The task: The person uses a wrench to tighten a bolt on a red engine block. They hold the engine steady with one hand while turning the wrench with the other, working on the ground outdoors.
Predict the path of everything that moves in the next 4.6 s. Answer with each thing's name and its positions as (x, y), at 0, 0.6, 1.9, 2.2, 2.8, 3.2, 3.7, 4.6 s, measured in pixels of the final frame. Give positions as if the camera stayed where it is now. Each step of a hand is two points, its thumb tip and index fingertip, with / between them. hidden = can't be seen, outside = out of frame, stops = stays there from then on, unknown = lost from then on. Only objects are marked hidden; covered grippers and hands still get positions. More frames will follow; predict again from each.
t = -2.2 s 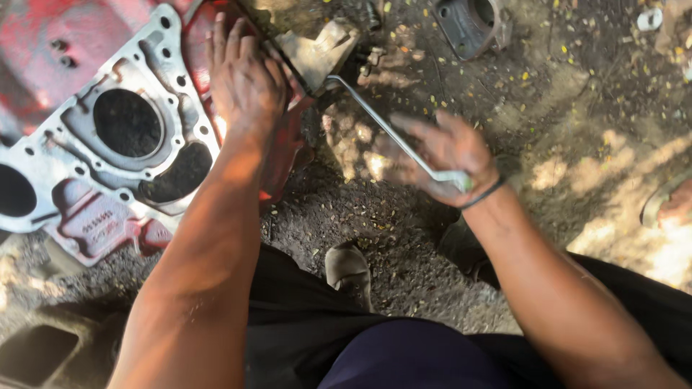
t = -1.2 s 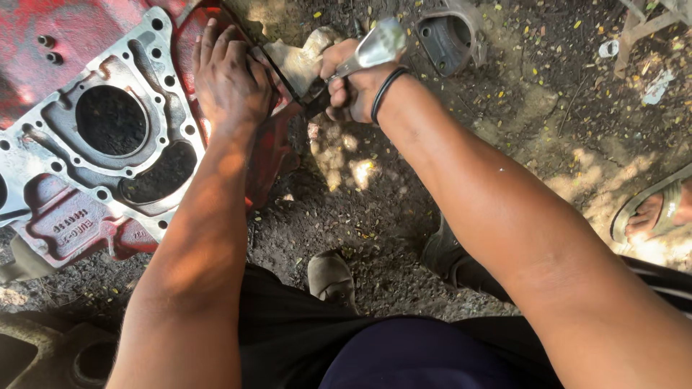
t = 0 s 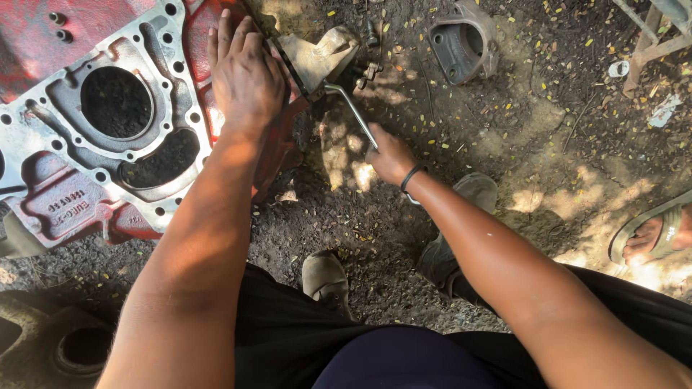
silver offset ring wrench: (369, 135) (368, 141) (388, 147) (369, 139) stops
right hand: (375, 152)/(374, 118) (369, 157)/(373, 146) (385, 144)/(386, 142) (373, 150)/(375, 140) (378, 145)/(375, 134) stops

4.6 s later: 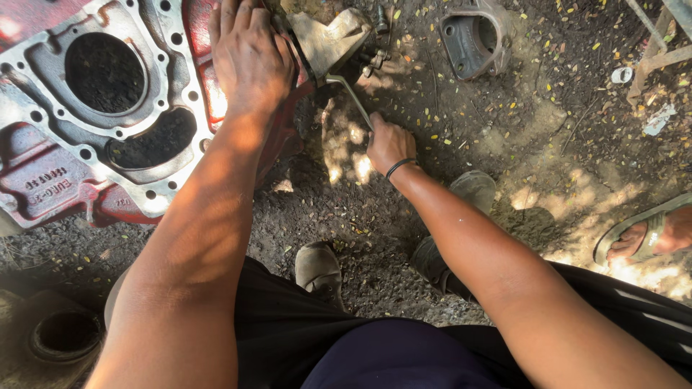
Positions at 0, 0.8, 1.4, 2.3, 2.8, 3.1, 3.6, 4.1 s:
silver offset ring wrench: (370, 126) (372, 130) (385, 135) (394, 126) (380, 132) (365, 34) (384, 39) (401, 23)
right hand: (376, 132)/(375, 121) (374, 155)/(384, 160) (394, 187)/(396, 151) (429, 178)/(430, 144) (411, 171)/(411, 165) outside (343, 63)/(351, 36) (374, 24)/(376, 31)

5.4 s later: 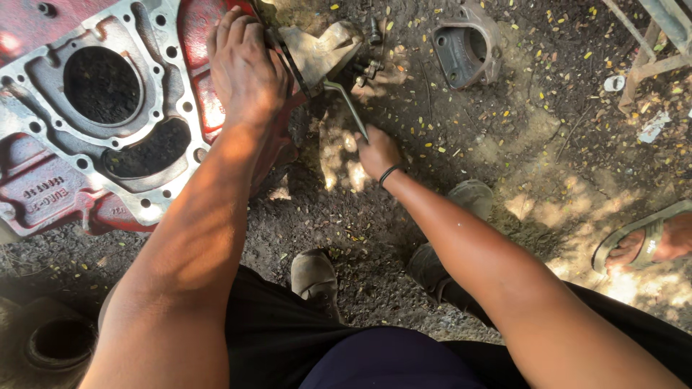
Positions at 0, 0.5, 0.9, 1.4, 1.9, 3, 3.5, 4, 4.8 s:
silver offset ring wrench: (362, 131) (361, 133) (362, 130) (366, 131) (361, 133) (365, 135) (370, 138) (384, 140) (373, 70)
right hand: (358, 132)/(363, 138) (355, 132)/(360, 135) (356, 131)/(361, 134) (358, 130)/(363, 135) (356, 132)/(360, 135) (382, 184)/(394, 191) (381, 198)/(399, 191) (460, 141)/(411, 158) (485, 37)/(467, 41)

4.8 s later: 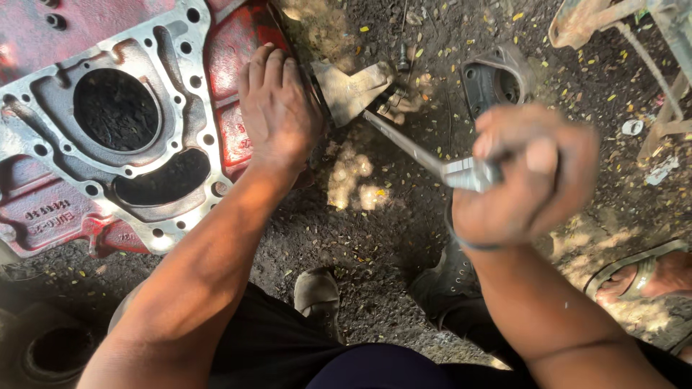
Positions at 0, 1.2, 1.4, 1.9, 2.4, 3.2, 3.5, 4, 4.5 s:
silver offset ring wrench: (417, 153) (428, 126) (428, 156) (421, 174) (421, 175) (417, 182) (417, 178) (411, 180) (406, 104)
right hand: (546, 149)/(519, 136) (401, 118)/(403, 114) (416, 151)/(411, 137) (415, 168)/(411, 155) (414, 168)/(413, 155) (419, 211)/(417, 173) (465, 201)/(457, 189) (490, 246)/(472, 214) (476, 51)/(466, 59)

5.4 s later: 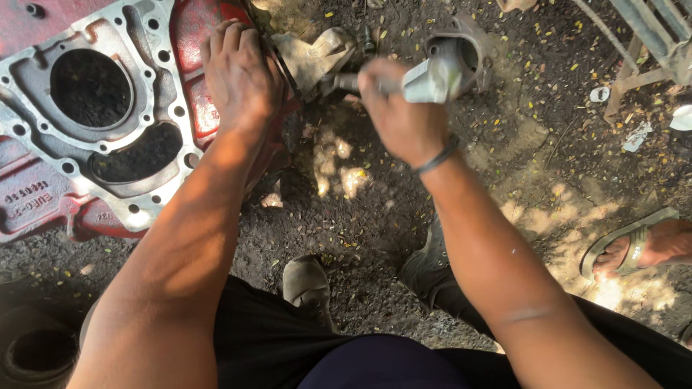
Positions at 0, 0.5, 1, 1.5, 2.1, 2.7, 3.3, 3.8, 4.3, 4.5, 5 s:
silver offset ring wrench: (391, 84) (381, 145) (377, 153) (375, 151) (357, 161) (349, 160) (365, 149) (370, 151) (369, 144) (364, 141) (386, 140)
left hand: (262, 46)/(257, 32) (262, 53)/(254, 35) (259, 56)/(253, 39) (259, 56)/(256, 35) (257, 52)/(251, 26) (266, 54)/(253, 33) (260, 48)/(253, 35) (258, 55)/(250, 33) (259, 45)/(239, 9) stops
right hand: (362, 76)/(365, 74) (379, 147)/(377, 132) (381, 166)/(378, 141) (376, 168)/(373, 140) (355, 189)/(355, 179) (341, 168)/(339, 163) (370, 161)/(371, 146) (367, 164)/(373, 171) (364, 174)/(382, 178) (362, 189)/(383, 190) (350, 120)/(356, 127)

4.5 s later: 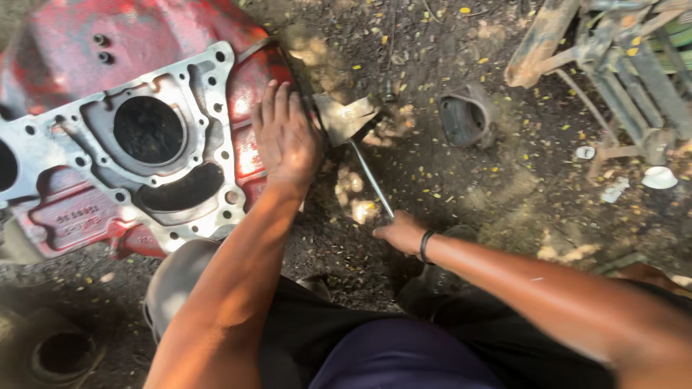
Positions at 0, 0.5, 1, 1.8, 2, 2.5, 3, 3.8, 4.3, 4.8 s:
silver offset ring wrench: (377, 190) (398, 192) (395, 186) (382, 191) (377, 190) (381, 188) (384, 195) (386, 196) (384, 190) (403, 189)
right hand: (374, 231)/(391, 232) (369, 175)/(372, 180) (385, 179)/(388, 179) (376, 188)/(379, 179) (372, 188)/(376, 181) (375, 184)/(378, 177) (378, 188)/(380, 184) (392, 230)/(397, 233) (389, 238)/(412, 241) (369, 171)/(372, 171)

